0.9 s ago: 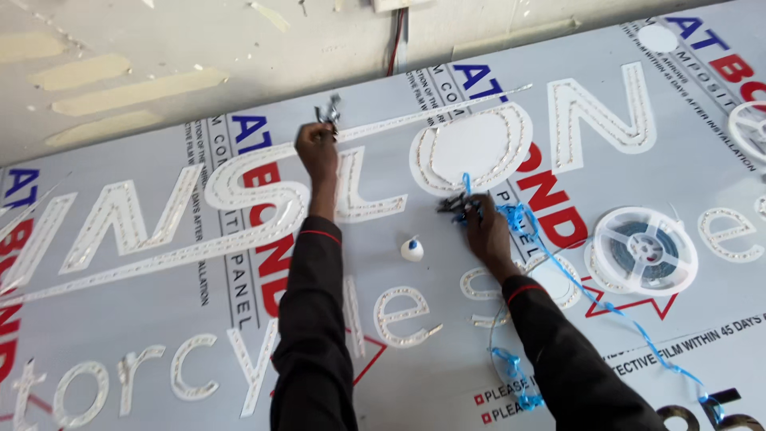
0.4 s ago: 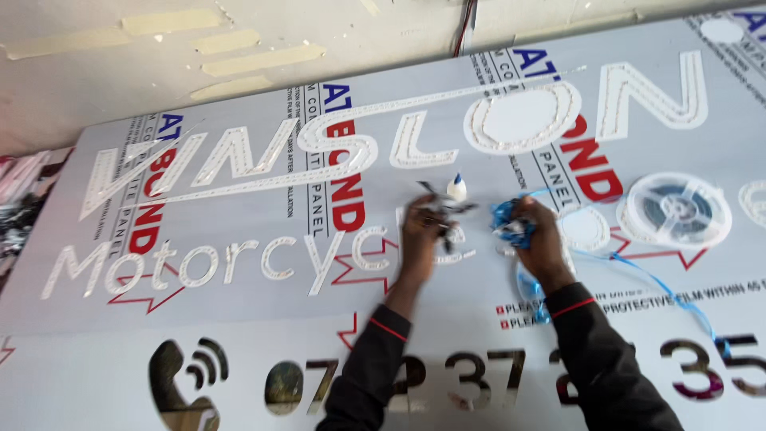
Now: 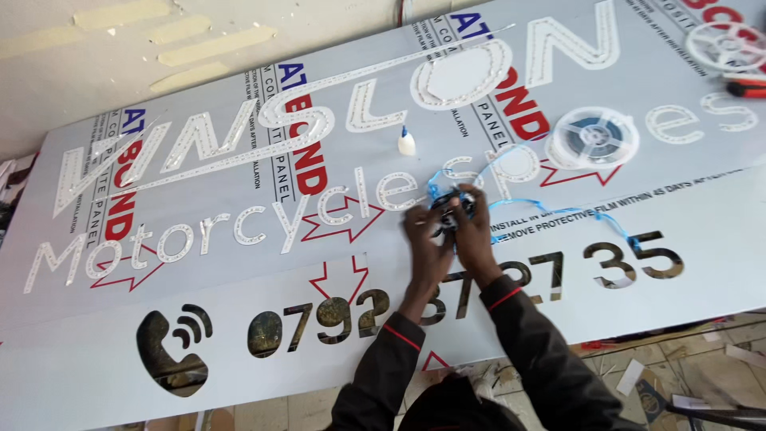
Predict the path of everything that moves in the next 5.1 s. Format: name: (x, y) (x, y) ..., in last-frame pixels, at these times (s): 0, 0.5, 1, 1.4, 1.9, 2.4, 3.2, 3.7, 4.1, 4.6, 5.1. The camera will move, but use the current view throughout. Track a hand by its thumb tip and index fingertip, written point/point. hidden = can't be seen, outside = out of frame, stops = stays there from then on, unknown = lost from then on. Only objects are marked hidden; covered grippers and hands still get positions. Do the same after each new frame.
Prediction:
crumpled wad of black and silver film scraps: (450, 210) (431, 213) (383, 219) (378, 236) (227, 220) (37, 307) outside outside (1, 239) outside outside
blue tape backing strip: (438, 198) (428, 232) (309, 249) (322, 271) (238, 246) (72, 274) (18, 294) (19, 234) (43, 249) (40, 234) hidden
tangled clump of black and silver film scraps: outside outside outside outside outside outside outside outside (1, 216) (36, 192) hidden
left hand: (453, 236)/(449, 212) (436, 284)/(435, 281) (210, 266)/(215, 266) (224, 247)/(234, 249) (211, 264)/(216, 263) (25, 286)/(49, 279) outside outside outside outside outside
right hand: (458, 201)/(464, 191) (440, 172)/(431, 194) (363, 216)/(389, 205) (363, 223)/(367, 239) (204, 220)/(225, 228) (15, 305)/(16, 303) outside outside outside/(0, 223) outside outside/(10, 225)

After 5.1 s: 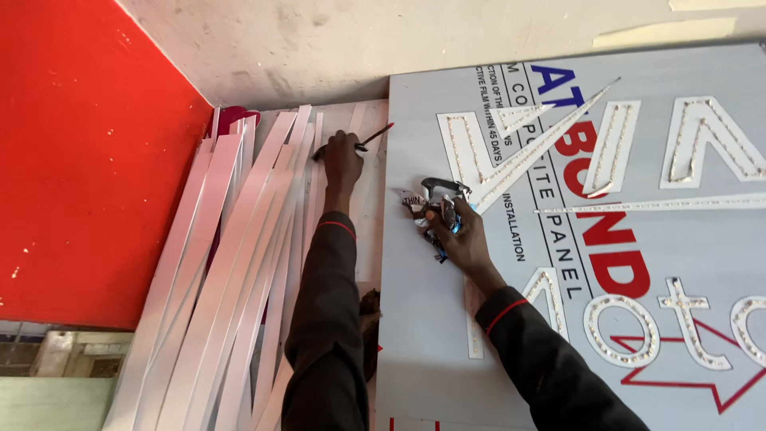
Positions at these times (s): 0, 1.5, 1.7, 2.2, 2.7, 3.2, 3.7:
crumpled wad of black and silver film scraps: (437, 213) outside outside outside outside outside outside
left hand: (356, 146)/(362, 141) outside outside outside outside outside outside
right hand: (425, 213)/(447, 228) outside outside outside outside outside outside

